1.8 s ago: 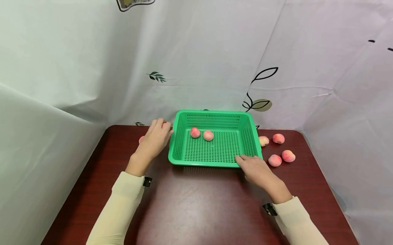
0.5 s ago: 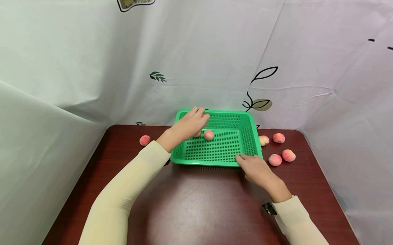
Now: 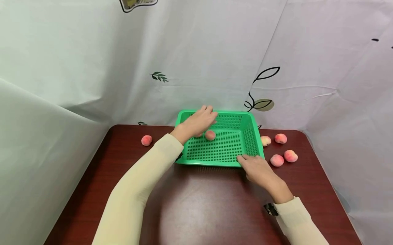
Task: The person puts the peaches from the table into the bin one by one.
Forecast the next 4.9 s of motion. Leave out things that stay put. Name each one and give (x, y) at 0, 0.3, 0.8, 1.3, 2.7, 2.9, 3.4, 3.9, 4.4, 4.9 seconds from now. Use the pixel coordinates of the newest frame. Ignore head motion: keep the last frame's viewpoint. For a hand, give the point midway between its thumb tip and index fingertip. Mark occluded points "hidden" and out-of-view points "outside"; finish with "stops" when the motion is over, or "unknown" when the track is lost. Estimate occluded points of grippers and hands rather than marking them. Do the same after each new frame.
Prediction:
left hand: (213, 122) (216, 122) (218, 123) (226, 126) (226, 135) (226, 135) (227, 133) (229, 129) (221, 124) (207, 120)

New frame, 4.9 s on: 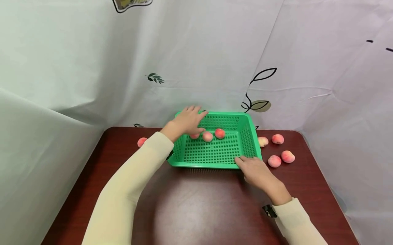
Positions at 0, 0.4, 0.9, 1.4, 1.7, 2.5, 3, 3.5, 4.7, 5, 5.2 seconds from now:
pink-red peach: (142, 142) (142, 142) (142, 142) (142, 142) (142, 142) hidden hidden hidden (155, 124) (163, 123) (167, 123)
left hand: (204, 121) (193, 120) (170, 121) (155, 127) (146, 131) (147, 138) (145, 141) (147, 141) (157, 131) (164, 129) (168, 129)

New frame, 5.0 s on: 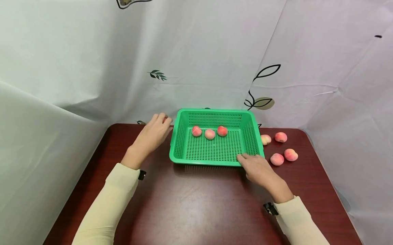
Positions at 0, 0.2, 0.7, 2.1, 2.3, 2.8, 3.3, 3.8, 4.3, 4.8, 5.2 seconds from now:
pink-red peach: (165, 120) (169, 120) (188, 124) hidden hidden hidden hidden hidden hidden hidden hidden
left hand: (166, 126) (171, 126) (186, 128) (230, 129) (233, 127) (236, 125) (239, 126) (240, 129) (240, 131) (238, 135) (239, 135)

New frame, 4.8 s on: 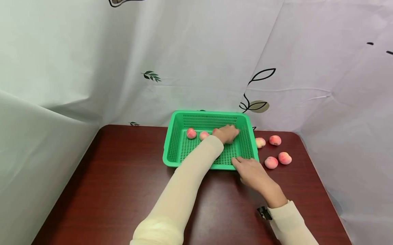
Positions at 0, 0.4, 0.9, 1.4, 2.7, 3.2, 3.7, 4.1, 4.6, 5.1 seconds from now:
left hand: (233, 138) (233, 138) (234, 130) (226, 129) (190, 160) (191, 167) (190, 167) (187, 170) stops

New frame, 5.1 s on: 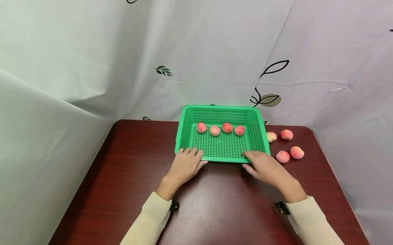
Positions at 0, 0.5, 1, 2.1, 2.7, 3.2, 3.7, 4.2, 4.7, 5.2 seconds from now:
pale pink peach: (282, 157) (282, 157) (282, 157) hidden hidden hidden (282, 149) (285, 138) (278, 127) (262, 117)
right hand: (242, 162) (256, 150) (279, 147) (273, 158) (273, 158) (275, 160) (276, 155) (280, 140) (272, 127) (254, 119)

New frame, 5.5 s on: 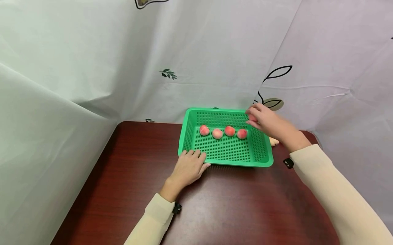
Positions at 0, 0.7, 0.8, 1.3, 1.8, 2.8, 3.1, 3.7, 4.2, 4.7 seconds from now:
pale pink peach: (253, 118) (227, 120) (223, 121) (211, 127) (204, 132) hidden hidden hidden hidden (198, 145)
right hand: (245, 119) (218, 123) (215, 124) (204, 130) (200, 137) (194, 145) (191, 143) stops

